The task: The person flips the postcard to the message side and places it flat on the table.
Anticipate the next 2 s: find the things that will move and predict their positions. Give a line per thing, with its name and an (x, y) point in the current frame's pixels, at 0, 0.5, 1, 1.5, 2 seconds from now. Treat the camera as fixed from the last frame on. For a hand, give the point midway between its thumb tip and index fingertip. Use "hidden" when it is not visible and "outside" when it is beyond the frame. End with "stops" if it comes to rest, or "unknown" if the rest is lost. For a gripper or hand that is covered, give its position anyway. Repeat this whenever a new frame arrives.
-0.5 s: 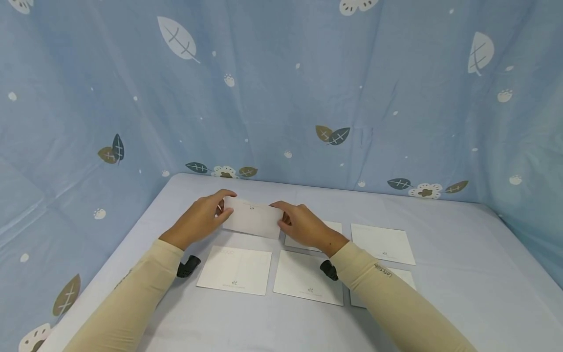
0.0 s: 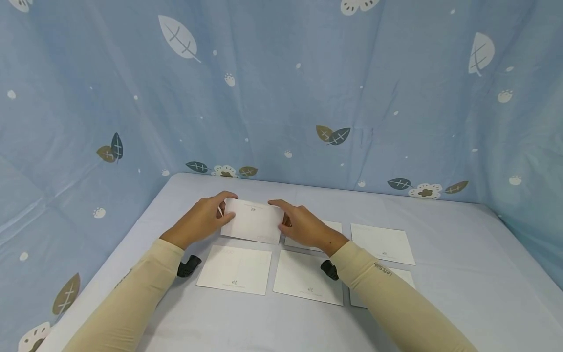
left hand: (233, 208) (233, 214) (232, 214) (231, 220) (230, 227)
right hand: (270, 217) (271, 218) (270, 236) (269, 244) (269, 246)

